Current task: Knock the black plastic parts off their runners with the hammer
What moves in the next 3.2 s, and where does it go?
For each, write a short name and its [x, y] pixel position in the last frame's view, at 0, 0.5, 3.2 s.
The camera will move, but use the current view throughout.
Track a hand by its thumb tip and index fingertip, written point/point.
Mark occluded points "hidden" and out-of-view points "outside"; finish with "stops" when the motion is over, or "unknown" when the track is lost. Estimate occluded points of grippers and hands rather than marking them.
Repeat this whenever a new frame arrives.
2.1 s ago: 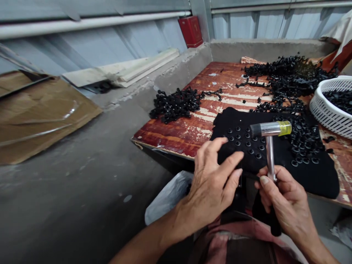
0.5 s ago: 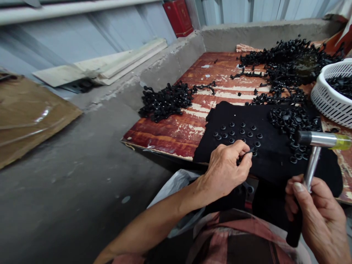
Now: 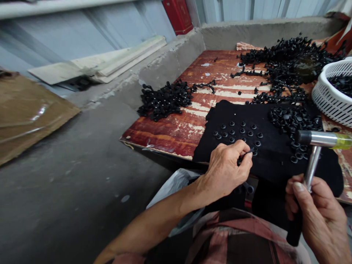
small hammer with yellow and black tips: [310, 176] [294, 175] [337, 158]
left hand: [248, 154]/[250, 158] [249, 154]/[250, 158] [289, 122]/[286, 122]
right hand: [294, 184]/[292, 181] [296, 202]/[296, 171] [328, 165]/[317, 156]

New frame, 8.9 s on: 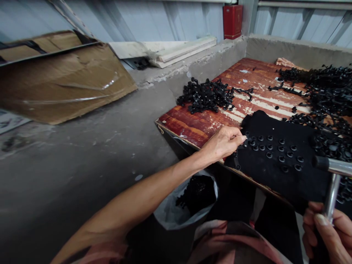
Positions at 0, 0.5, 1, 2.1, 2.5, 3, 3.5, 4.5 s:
small hammer with yellow and black tips: hidden hidden [307, 187] [279, 156] [292, 160] [283, 164] [290, 158] [317, 193]
black plastic runner with parts: [238, 153] [238, 153] [239, 153] [239, 152] [239, 153] [263, 190] [254, 174] [248, 147]
left hand: [243, 138]/[239, 146] [243, 138]/[239, 147] [245, 137]/[240, 146] [245, 139]/[238, 148] [245, 139]/[238, 147] [267, 183]/[260, 196] [269, 173]/[257, 167] [249, 144]/[242, 133]

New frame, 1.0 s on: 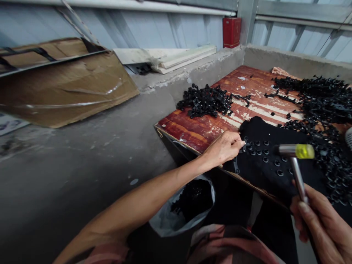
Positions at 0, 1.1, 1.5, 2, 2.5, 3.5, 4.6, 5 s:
small hammer with yellow and black tips: [301, 189] [274, 160] [286, 164] [278, 168] [284, 162] [309, 195] [306, 194] [298, 193]
black plastic runner with parts: [237, 158] [237, 156] [237, 157] [260, 192] [251, 178] [245, 152] stops
left hand: [243, 142]/[238, 151] [243, 144]/[236, 152] [243, 143]/[236, 152] [263, 186]/[257, 198] [266, 176]/[254, 171] [247, 149]/[240, 138] stops
right hand: [298, 207]/[293, 184] [287, 184]/[277, 156] [287, 184]/[282, 155] [270, 177]/[268, 176] [269, 167]/[271, 172] [297, 200]/[291, 196] [294, 199]/[289, 197] [292, 202]/[286, 189]

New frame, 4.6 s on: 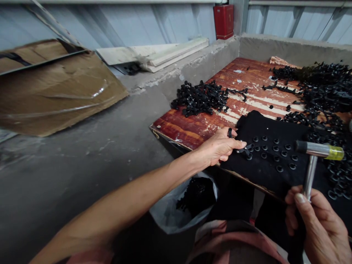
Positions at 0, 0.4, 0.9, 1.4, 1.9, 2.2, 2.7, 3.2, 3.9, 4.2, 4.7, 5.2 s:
small hammer with yellow and black tips: [307, 189] [299, 188] [299, 188] [299, 188] [298, 189] [299, 189] [298, 189] [298, 189] [287, 180] [276, 166] [297, 166] [299, 167]
right hand: [295, 195]/[290, 192] [293, 198]/[287, 184] [293, 197]/[287, 185] [293, 197]/[287, 185] [292, 197]/[287, 185] [293, 198]/[288, 186] [291, 197]/[288, 185] [291, 197]/[288, 185] [290, 200]/[290, 172] [285, 187]/[278, 158] [296, 189]/[296, 159] [294, 188]/[295, 157]

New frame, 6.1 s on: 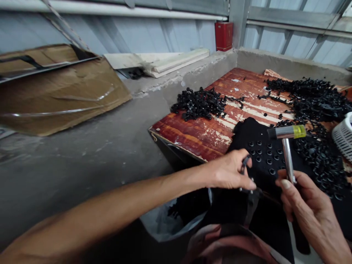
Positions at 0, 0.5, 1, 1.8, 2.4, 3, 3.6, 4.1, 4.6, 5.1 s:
small hammer with yellow and black tips: [290, 172] [274, 176] [294, 167] [309, 190] [305, 190] [294, 185] [284, 176] [294, 175] [283, 175] [283, 178]
black plastic runner with parts: [247, 180] [257, 201] [258, 183] [242, 162] [241, 163] [241, 163] stops
left hand: [255, 188]/[252, 168] [256, 218]/[258, 200] [267, 171]/[254, 164] [249, 156]/[249, 156] [248, 157]/[248, 155] [249, 158]/[245, 154] [250, 158]/[246, 155] [249, 157]/[246, 155] [248, 156]/[245, 156] [248, 156]/[244, 153]
right hand: [278, 183]/[275, 177] [269, 185]/[267, 189] [280, 172]/[278, 175] [298, 199]/[293, 194] [296, 200]/[291, 196] [295, 207]/[297, 179] [295, 206]/[294, 176] [298, 205]/[297, 176] [297, 205]/[292, 176] [296, 205]/[290, 177]

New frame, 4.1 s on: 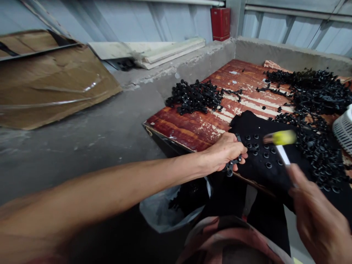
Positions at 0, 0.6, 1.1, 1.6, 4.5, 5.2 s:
small hammer with yellow and black tips: [290, 169] [279, 169] [279, 172] hidden hidden [277, 160]
black plastic runner with parts: [236, 157] [235, 157] [234, 156] [244, 153] [243, 155] [243, 157]
right hand: [293, 199]/[293, 169] [293, 198]/[288, 169] [292, 199]/[286, 171] unknown

